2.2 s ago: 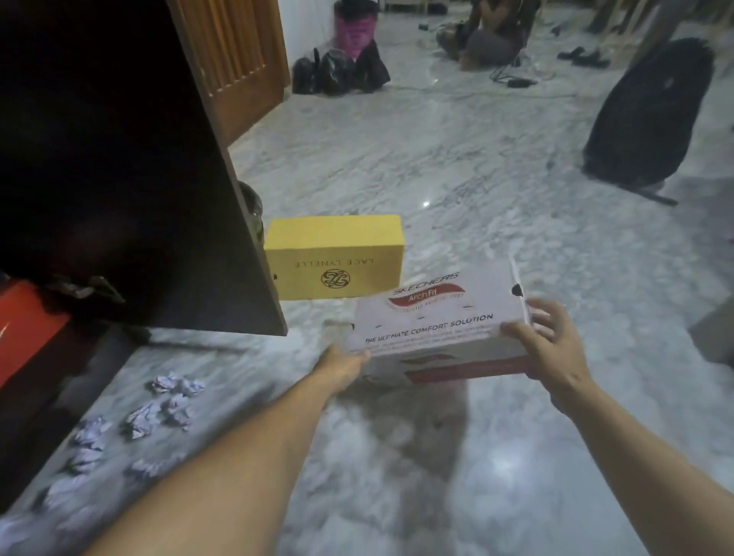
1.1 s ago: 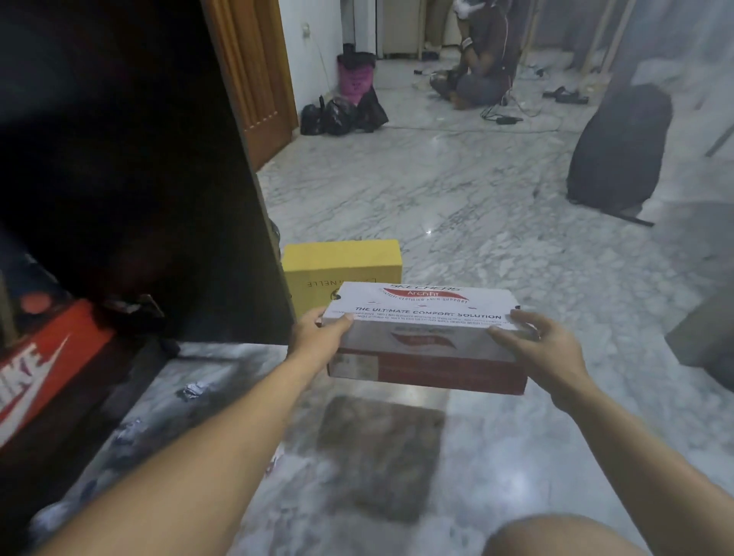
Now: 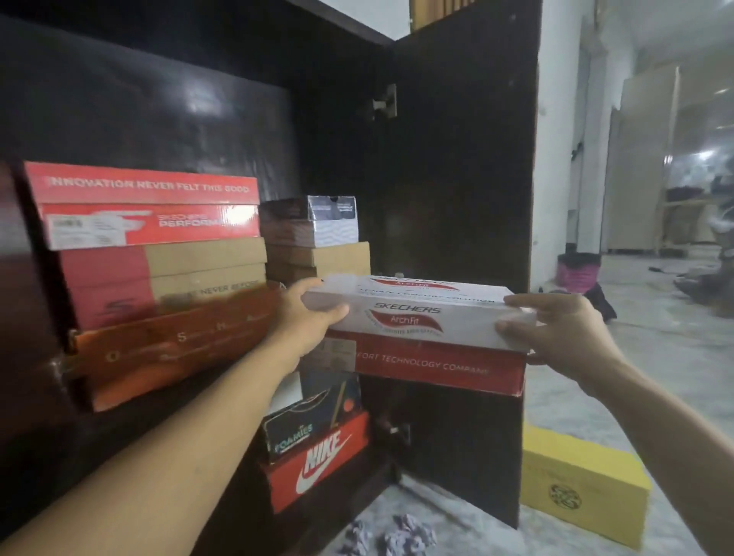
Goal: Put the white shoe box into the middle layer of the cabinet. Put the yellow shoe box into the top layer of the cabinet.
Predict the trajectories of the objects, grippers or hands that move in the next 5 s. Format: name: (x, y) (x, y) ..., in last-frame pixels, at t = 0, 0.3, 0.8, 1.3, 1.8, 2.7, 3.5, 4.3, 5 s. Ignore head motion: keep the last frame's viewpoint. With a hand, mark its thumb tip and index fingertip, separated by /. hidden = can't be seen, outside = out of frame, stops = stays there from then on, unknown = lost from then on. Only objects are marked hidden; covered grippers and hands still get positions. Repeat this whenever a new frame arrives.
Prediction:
white and red Skechers shoe box: (417, 332) (370, 220) (274, 107) (182, 114) (150, 112) (143, 107) stops
yellow shoe box: (583, 484) (583, 484) (583, 484) (583, 484) (583, 484) (583, 484) (583, 484) (569, 466) (615, 496)
left hand: (348, 305)/(324, 281) (301, 205)/(278, 183) (209, 99)/(180, 72) (109, 119)/(51, 54) (104, 181)/(67, 107) (337, 255)/(326, 241) (576, 478)/(563, 456) (528, 448)/(496, 447) (571, 466)/(547, 455)
right hand: (496, 325)/(501, 302) (453, 221)/(457, 203) (368, 127)/(360, 107) (272, 138)/(272, 112) (249, 178)/(232, 158) (385, 231)/(386, 225) (634, 477)/(635, 468) (628, 496)/(636, 473) (687, 507)/(709, 498)

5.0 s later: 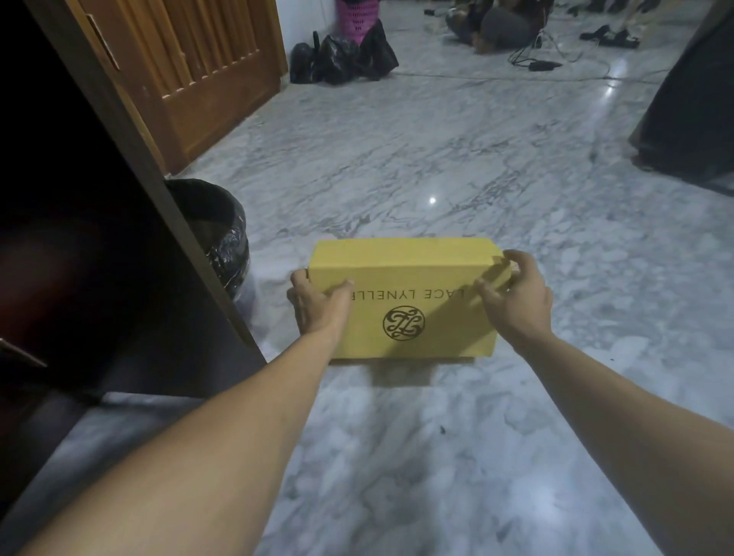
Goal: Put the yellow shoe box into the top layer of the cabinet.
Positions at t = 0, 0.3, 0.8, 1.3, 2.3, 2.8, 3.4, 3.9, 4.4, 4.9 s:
yellow shoe box: (404, 299) (458, 350) (489, 420) hidden hidden hidden hidden hidden hidden hidden
left hand: (346, 279)/(314, 274) (387, 324)/(361, 295) (414, 410)/(378, 356) outside/(340, 312) unknown
right hand: (482, 278)/(504, 255) (532, 308)/(560, 303) (537, 389)/(558, 345) outside unknown

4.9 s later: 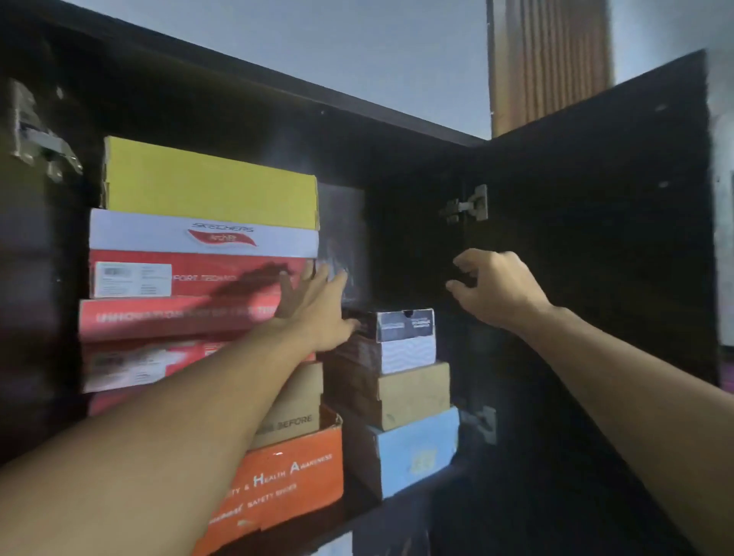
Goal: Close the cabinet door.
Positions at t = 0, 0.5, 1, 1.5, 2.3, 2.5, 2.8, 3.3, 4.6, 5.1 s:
dark wooden cabinet door: (596, 367) (601, 423) (572, 485) (447, 449) (409, 398) (417, 415) stops
dark wooden cabinet door: (25, 332) (25, 332) (25, 332) (25, 332) (25, 332) (25, 332) (25, 332) outside (244, 394) (225, 382)
left hand: (359, 318)/(343, 265) (591, 491)/(564, 416) outside/(562, 487) outside/(412, 494) (354, 524)/(336, 442) (365, 539)/(343, 452) (372, 553)/(335, 470) unknown
right hand: (449, 282)/(454, 259) (683, 419)/(726, 372) (655, 411)/(635, 428) (466, 439)/(424, 395) (397, 435)/(353, 372) (394, 430)/(355, 375) (362, 391)/(342, 349) outside (341, 443)/(355, 436) (324, 401)/(338, 420)

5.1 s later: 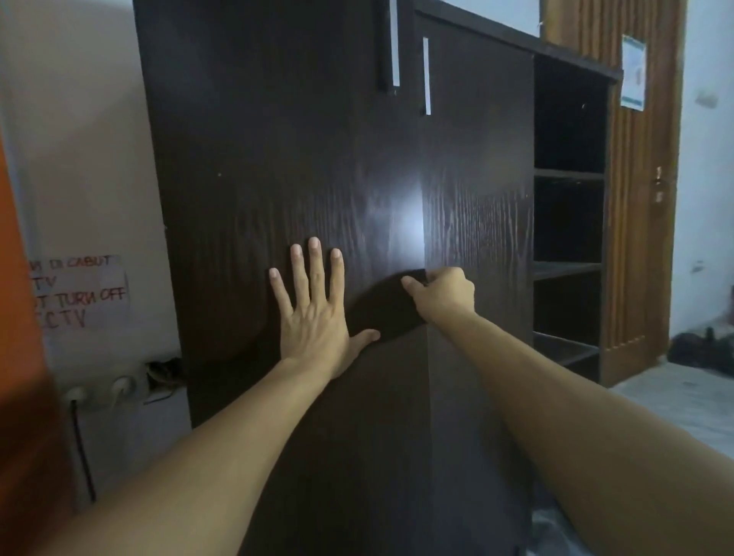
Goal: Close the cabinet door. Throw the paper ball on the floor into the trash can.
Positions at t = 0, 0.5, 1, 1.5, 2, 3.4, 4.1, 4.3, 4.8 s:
dark wooden cabinet door: (300, 287) (290, 302) (374, 531) stops
handful of crumpled paper balls: hidden hidden hidden hidden hidden outside outside outside (535, 554)
left hand: (380, 324)/(329, 247) (356, 361)/(336, 280) (479, 457)/(477, 406) (578, 526)/(573, 521) (606, 549)/(608, 505) outside outside outside outside
right hand: (406, 276)/(419, 291) (413, 347)/(398, 295) (525, 467)/(528, 447) (643, 525)/(628, 513) (662, 553)/(638, 517) outside outside outside outside/(587, 550)

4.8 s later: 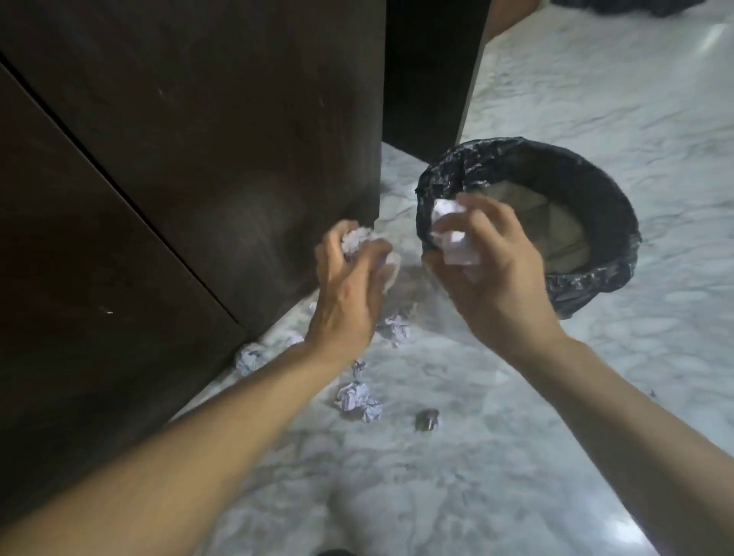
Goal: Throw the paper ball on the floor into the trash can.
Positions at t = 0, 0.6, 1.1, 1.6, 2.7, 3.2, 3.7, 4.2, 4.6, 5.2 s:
handful of crumpled paper balls: (367, 250) (491, 242) hidden hidden hidden hidden hidden hidden hidden hidden
handful of crumpled paper balls: (455, 233) (520, 242) hidden hidden hidden hidden hidden hidden hidden hidden
handful of crumpled paper balls: (262, 353) (262, 353) (262, 353) (262, 353) (303, 351) (399, 194) hidden hidden hidden hidden
handful of crumpled paper balls: (397, 329) (397, 329) (397, 329) (397, 329) (369, 357) (504, 189) hidden hidden hidden hidden
crumpled paper ball: (381, 293) (381, 293) (381, 293) (381, 293) (381, 293) (381, 293) (381, 293) (381, 293) (381, 293) (372, 329)
left hand: (388, 259)/(391, 249) (510, 198)/(506, 160) (352, 311)/(335, 285) (313, 382)/(261, 347) (314, 381)/(307, 358) (413, 203)/(394, 193) (519, 194)/(479, 144) (335, 301)/(327, 279) (331, 341)/(320, 300) (328, 344)/(334, 326)
right hand: (432, 254)/(439, 228) (551, 204)/(562, 180) (424, 329)/(423, 314) (343, 442)/(400, 358) (369, 369)/(370, 338) (480, 201)/(528, 147) (592, 193)/(601, 155) (430, 292)/(421, 277) (355, 367)/(380, 296) (367, 346)/(367, 335)

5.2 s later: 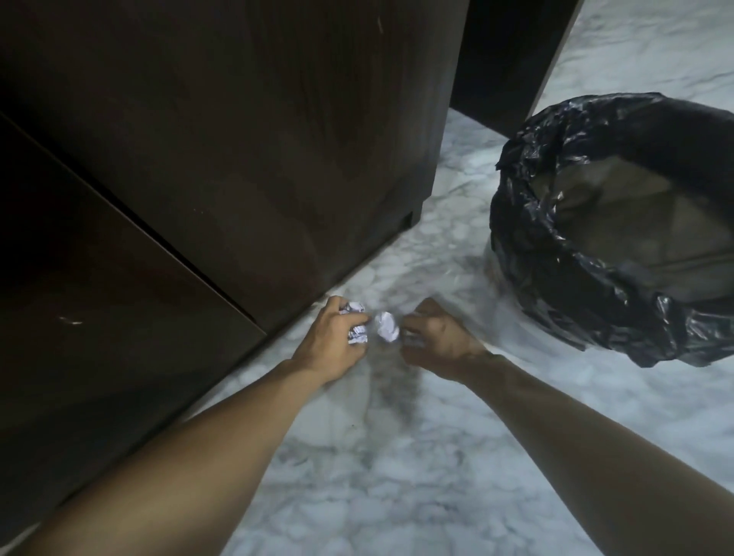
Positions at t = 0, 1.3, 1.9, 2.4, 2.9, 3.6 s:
trash can with black liner: (622, 232) (622, 232) (622, 232) (635, 241) (606, 199) (559, 152)
handful of crumpled paper balls: (357, 323) (378, 323) (726, 118) hidden hidden hidden
crumpled paper ball: (413, 332) (434, 347) outside hidden hidden hidden
left hand: (358, 344)/(367, 323) (369, 335)/(381, 304) (700, 174)/(707, 57) (663, 282)/(623, 191) (603, 223)/(576, 169) (552, 170)/(515, 114)
right hand: (404, 354)/(405, 339) (420, 359)/(426, 347) outside (702, 327)/outside (653, 258)/(688, 233) (589, 195)/(613, 162)

